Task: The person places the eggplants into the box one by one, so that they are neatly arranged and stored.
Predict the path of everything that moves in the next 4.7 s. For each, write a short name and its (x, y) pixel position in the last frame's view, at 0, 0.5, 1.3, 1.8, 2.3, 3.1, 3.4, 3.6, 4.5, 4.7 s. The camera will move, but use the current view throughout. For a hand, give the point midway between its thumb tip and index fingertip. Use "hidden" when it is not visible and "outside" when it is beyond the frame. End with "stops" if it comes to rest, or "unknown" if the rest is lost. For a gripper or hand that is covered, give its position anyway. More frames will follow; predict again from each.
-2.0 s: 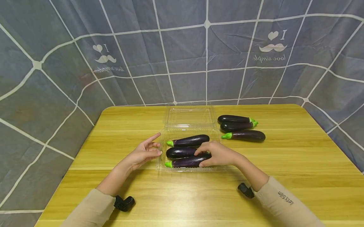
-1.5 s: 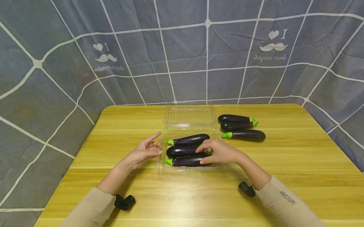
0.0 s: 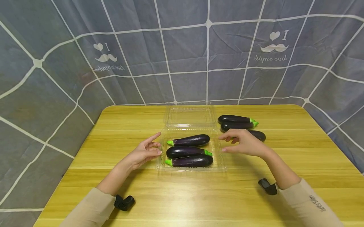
purple eggplant with green stem: (254, 134) (254, 134) (254, 134) (254, 134) (254, 134) (254, 134) (254, 134) (254, 134) (245, 134) (245, 133)
right hand: (219, 145) (232, 143) (247, 138) (252, 135) (255, 133) (255, 132) (254, 133) (254, 133) stops

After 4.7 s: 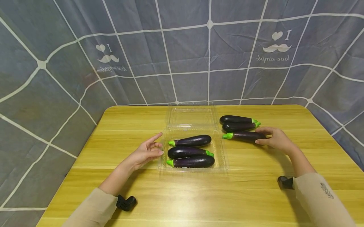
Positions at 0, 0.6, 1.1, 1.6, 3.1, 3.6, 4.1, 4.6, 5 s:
purple eggplant with green stem: (245, 136) (244, 136) (245, 133) (247, 131) (217, 128) (207, 131) (198, 132) (193, 132) (191, 133)
right hand: (254, 136) (253, 136) (255, 134) (257, 131) (226, 128) (214, 131) (205, 131) (200, 131) (197, 131)

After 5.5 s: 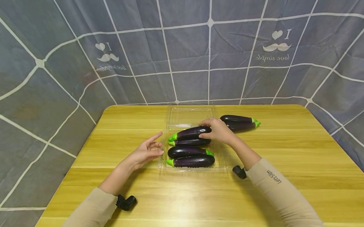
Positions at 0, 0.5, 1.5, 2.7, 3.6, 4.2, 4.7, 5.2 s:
right hand: (197, 131) (199, 131) (220, 131) (243, 131) (243, 127) (240, 128) stops

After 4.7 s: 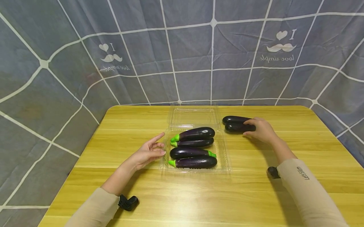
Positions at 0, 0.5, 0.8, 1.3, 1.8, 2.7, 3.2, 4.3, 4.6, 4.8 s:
purple eggplant with green stem: (242, 127) (242, 128) (241, 129) (241, 131) (242, 132) (243, 132) (243, 132) (236, 134) (232, 135) (229, 135)
right hand: (243, 129) (243, 130) (243, 131) (243, 132) (245, 133) (246, 134) (247, 135) (240, 135) (236, 136) (232, 135)

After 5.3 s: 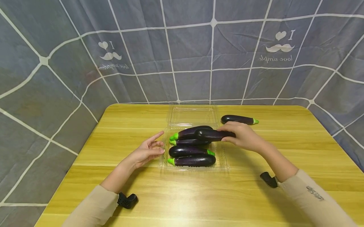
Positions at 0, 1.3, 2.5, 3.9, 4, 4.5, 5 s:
purple eggplant with green stem: (216, 135) (193, 142) stops
right hand: (218, 136) (193, 142) (191, 143) (229, 129) (231, 128) (238, 126) (241, 124)

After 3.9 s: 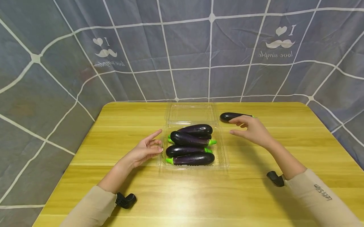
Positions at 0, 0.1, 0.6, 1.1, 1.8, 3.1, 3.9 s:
right hand: (228, 127) (230, 127) (237, 124) (240, 122) (239, 119) (238, 117) (236, 118)

